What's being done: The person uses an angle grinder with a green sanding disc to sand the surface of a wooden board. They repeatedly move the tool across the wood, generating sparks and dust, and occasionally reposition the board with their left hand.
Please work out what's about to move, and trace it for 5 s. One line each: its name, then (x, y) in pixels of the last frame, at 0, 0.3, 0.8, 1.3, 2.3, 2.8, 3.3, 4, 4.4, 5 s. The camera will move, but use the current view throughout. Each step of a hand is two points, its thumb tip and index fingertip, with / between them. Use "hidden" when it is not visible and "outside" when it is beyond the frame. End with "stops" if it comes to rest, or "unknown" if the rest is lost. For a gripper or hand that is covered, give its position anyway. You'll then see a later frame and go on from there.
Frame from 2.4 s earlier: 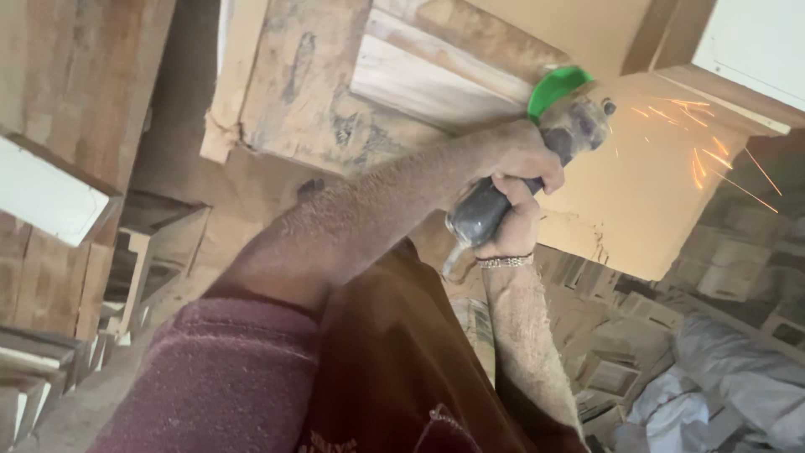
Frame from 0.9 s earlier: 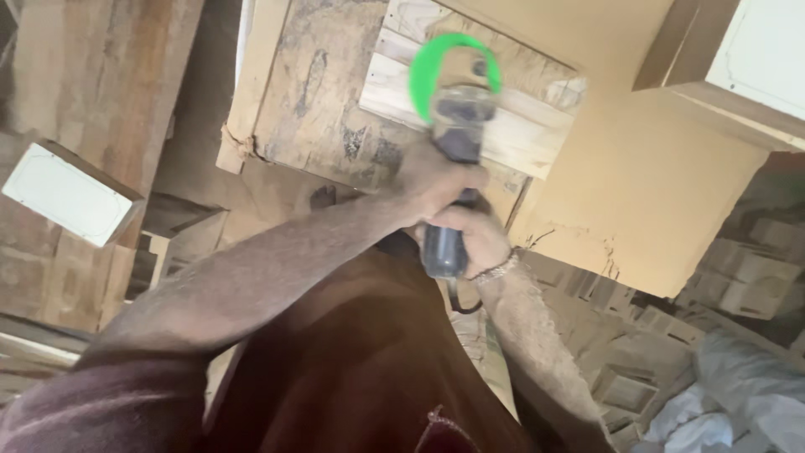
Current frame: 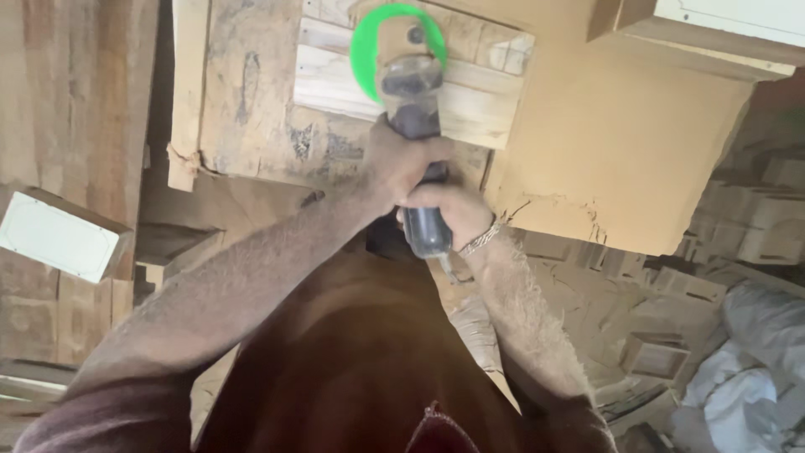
angle grinder with green disc: (414, 113) (501, 117) (403, 161) (523, 180) (649, 268) (634, 281) (633, 314) (645, 321) (652, 324) (673, 310)
wooden box with pale planks: (428, 69) (428, 69) (428, 69) (428, 69) (420, 35) hidden hidden hidden hidden hidden
white-faced wooden box with knotted planks: (711, 19) (711, 19) (711, 19) (711, 19) (711, 19) (711, 19) (711, 19) outside outside (400, 31)
left hand: (451, 149)/(431, 132) (514, 158)/(499, 133) (441, 194)/(429, 186) (538, 228)/(508, 195) outside unknown
right hand: (414, 197)/(410, 178) (461, 184)/(452, 171) (405, 241)/(398, 218) (482, 244)/(469, 230) (605, 296)/(602, 267) (585, 303)/(585, 273) (578, 325)/(588, 296) (598, 331)/(589, 306) (600, 336)/(605, 309) (613, 331)/(621, 295)

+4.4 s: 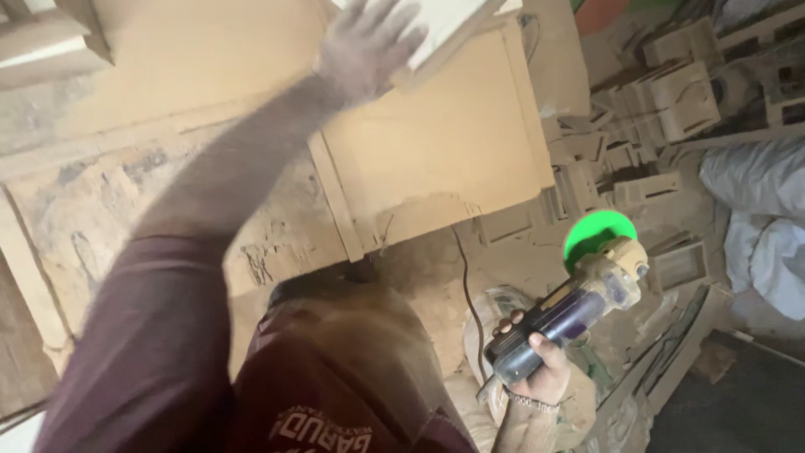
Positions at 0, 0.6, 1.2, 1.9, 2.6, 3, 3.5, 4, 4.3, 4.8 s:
angle grinder with green disc: (576, 306) (580, 290) (515, 306) (279, 237) (337, 216) (199, 236) (183, 207) (297, 215) (318, 212) (327, 199)
white-faced wooden box with knotted planks: (434, 25) (218, 202) (247, 168) (237, 170) stops
left hand: (388, 84)/(421, 31) (91, 210)/(122, 190) (208, 247)/(152, 217) (308, 271)/(308, 259) (360, 252)/(359, 245) (222, 256)/(213, 240) (214, 217)/(208, 209) (319, 245)/(311, 222) (333, 248)/(329, 240) (353, 228)/(346, 218)
right hand: (535, 340)/(536, 308) (541, 332)/(539, 291) (482, 355)/(481, 307) (287, 308)/(282, 291) (322, 275)/(313, 266) (223, 294)/(219, 280) (201, 264)/(204, 249) (297, 274)/(292, 259) (302, 259)/(302, 237) (323, 256)/(315, 249)

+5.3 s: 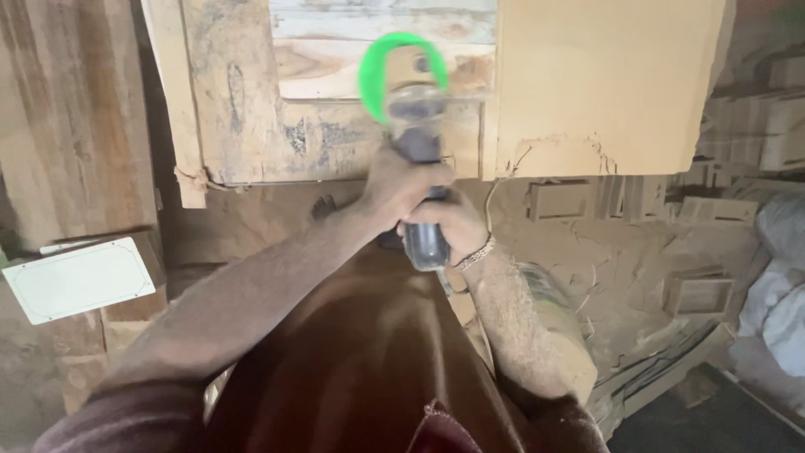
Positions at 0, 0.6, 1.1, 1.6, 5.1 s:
angle grinder with green disc: (416, 145) (466, 174) (374, 141) (479, 171) (546, 260)
left hand: (455, 171)/(444, 156) (495, 200)/(477, 166) (408, 169)/(380, 136) (496, 210)/(475, 200) unknown
right hand: (418, 212)/(409, 197) (446, 226)/(445, 205) (383, 209)/(376, 195) (454, 230)/(448, 212) (513, 299)/(518, 271)

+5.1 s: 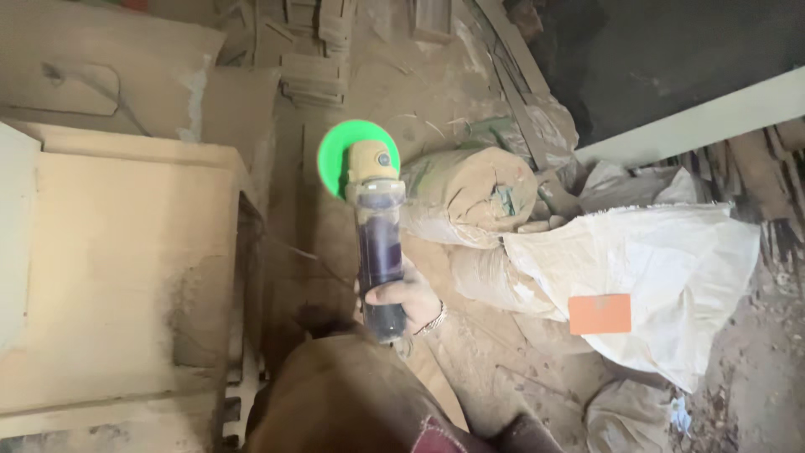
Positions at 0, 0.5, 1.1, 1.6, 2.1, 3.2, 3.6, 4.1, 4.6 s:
angle grinder with green disc: (376, 229) (489, 142) (460, 121) (357, 226) (148, 332) (92, 306) (79, 321) (167, 236) (50, 312)
white-faced wooden box with brown-striped planks: hidden hidden (89, 248) (93, 204) (71, 245) stops
right hand: (375, 300)/(366, 261) (477, 209)/(456, 182) (457, 186)/(435, 153) (369, 283)/(348, 246) (227, 360)/(210, 340) (156, 352)/(147, 335) (151, 349)/(148, 335) (211, 287)/(200, 269) (137, 337)/(130, 321)

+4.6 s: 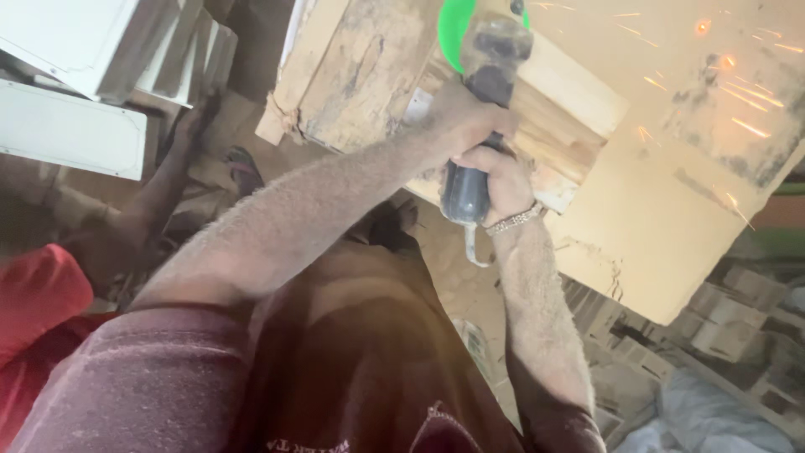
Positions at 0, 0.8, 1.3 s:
angle grinder with green disc: (487, 91) (567, 234) (574, 221)
left hand: (515, 133)/(498, 113) (569, 266)/(549, 246) (575, 263)/(557, 228)
right hand: (466, 159)/(460, 143) (526, 262)/(520, 239) (532, 260)/(523, 238)

